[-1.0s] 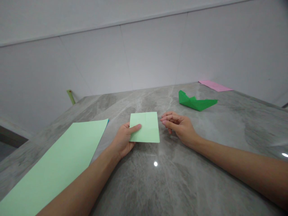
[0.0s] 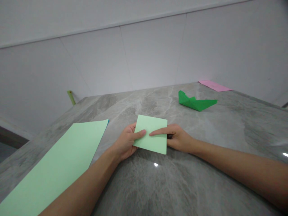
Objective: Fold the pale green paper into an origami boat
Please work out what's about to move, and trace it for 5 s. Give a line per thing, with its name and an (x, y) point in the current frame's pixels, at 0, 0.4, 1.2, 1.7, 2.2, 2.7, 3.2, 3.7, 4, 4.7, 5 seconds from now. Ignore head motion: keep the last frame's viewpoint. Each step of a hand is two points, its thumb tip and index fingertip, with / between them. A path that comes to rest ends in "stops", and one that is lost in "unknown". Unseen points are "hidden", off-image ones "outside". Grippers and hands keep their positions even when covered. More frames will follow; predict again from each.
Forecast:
pale green folded paper: (151, 134) (151, 131) (150, 138) (148, 140) (155, 131) (153, 126) (152, 126) (149, 124) (149, 130) (151, 129) (151, 132)
left hand: (150, 132)/(153, 124) (151, 133)/(153, 124) (147, 129)/(152, 130) (150, 129)/(153, 135) (158, 141)/(155, 139) (151, 132)/(149, 134) (151, 132)/(146, 134) (150, 133)/(146, 136) (149, 131)/(140, 136) (150, 128)/(141, 136) (148, 129)/(139, 139)
right hand: (158, 140)/(149, 136) (157, 135)/(152, 132) (159, 146)/(151, 150) (157, 150)/(150, 148) (157, 131)/(159, 136) (160, 128)/(160, 132) (162, 127)/(162, 132) (160, 125)/(162, 131) (158, 128)/(161, 134) (158, 126)/(162, 131) (157, 127)/(160, 131)

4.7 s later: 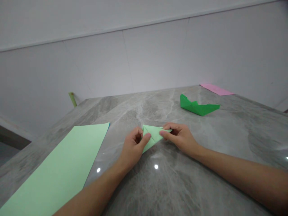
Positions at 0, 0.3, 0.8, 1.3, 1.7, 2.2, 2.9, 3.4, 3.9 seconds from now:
right hand: (159, 132)/(163, 137) (159, 134)/(161, 137) (159, 133)/(163, 138) (160, 133)/(164, 125) (159, 136)/(161, 126) (158, 136)/(157, 130) (160, 135)/(162, 141) stops

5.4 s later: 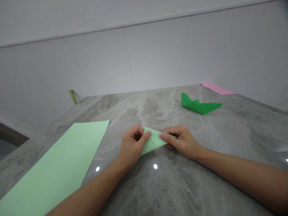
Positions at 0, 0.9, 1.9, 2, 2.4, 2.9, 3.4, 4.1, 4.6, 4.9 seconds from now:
pale green folded paper: (153, 140) (153, 141) (153, 141) (153, 141) (153, 144) (156, 152) (151, 150) (163, 142) stops
left hand: (151, 132)/(143, 141) (153, 133)/(144, 139) (153, 132)/(144, 140) (153, 132)/(144, 140) (155, 133)/(151, 132) (157, 141)/(151, 150) (151, 136)/(144, 148) (158, 140)/(155, 150) (157, 140)/(155, 150) (161, 144)/(155, 152)
right hand: (160, 135)/(165, 145) (160, 136)/(163, 144) (160, 136)/(164, 146) (160, 136)/(164, 146) (160, 138)/(162, 147) (157, 143)/(164, 152) (157, 144)/(162, 149) (164, 121)/(162, 121) (161, 134)/(159, 138) (158, 138)/(158, 144)

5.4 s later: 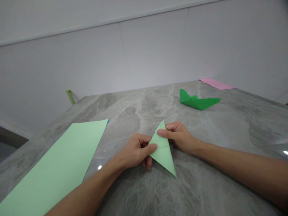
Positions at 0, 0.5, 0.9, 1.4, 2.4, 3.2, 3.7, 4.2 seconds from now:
pale green folded paper: (162, 148) (162, 156) (161, 161) (159, 156) (154, 146) (146, 136) (145, 125) (145, 126)
left hand: (162, 145)/(156, 156) (163, 148)/(159, 158) (164, 149)/(161, 159) (162, 144)/(162, 155) (151, 134)/(140, 147) (140, 126)/(136, 140) (147, 126)/(147, 128) (147, 124)/(149, 134)
right hand: (157, 133)/(160, 142) (157, 132)/(168, 145) (160, 128)/(167, 147) (157, 133)/(165, 148) (155, 147)/(168, 155) (155, 153)/(165, 162) (154, 145)/(161, 153) (154, 150)/(160, 156)

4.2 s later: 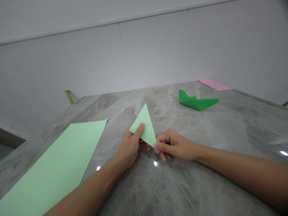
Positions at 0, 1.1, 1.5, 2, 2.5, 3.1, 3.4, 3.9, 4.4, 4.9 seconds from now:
pale green folded paper: (144, 126) (148, 127) (146, 126) (152, 131) (153, 131) (152, 136) (153, 141) (153, 147) (151, 148) (150, 146)
left hand: (146, 124)/(148, 134) (161, 143)/(158, 157) (160, 142)/(153, 155) (164, 152)/(156, 162) (161, 143)/(158, 158) (156, 133)/(154, 148) (159, 139)/(158, 153) (162, 146)/(160, 156) (160, 145)/(157, 153) (159, 142)/(157, 149)
right hand: (153, 151)/(158, 156) (154, 154)/(161, 159) (156, 151)/(162, 158) (158, 148)/(164, 156) (159, 145)/(162, 153) (157, 145)/(163, 154) (159, 148)/(164, 156) (164, 147)/(171, 158) (163, 137)/(176, 153) (163, 126)/(169, 141)

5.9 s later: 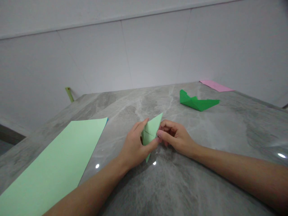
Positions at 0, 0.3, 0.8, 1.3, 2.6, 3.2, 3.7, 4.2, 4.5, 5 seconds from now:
pale green folded paper: (151, 133) (152, 134) (153, 134) (153, 135) (153, 133) (148, 132) (146, 138) (149, 133) (155, 141) (156, 129)
left hand: (158, 138)/(151, 119) (160, 141)/(154, 120) (161, 141)/(155, 121) (160, 141)/(156, 121) (147, 133)/(152, 121) (134, 128)/(147, 120) (138, 128)/(149, 124) (154, 132)/(154, 131) (161, 141)/(159, 143) (157, 136)/(157, 132)
right hand: (156, 132)/(159, 135) (156, 134)/(157, 133) (156, 135)/(154, 127) (157, 135)/(153, 127) (160, 128)/(153, 124) (159, 128)/(150, 120) (159, 143)/(147, 132) (158, 131)/(152, 117) (155, 136)/(151, 136) (158, 126)/(156, 127)

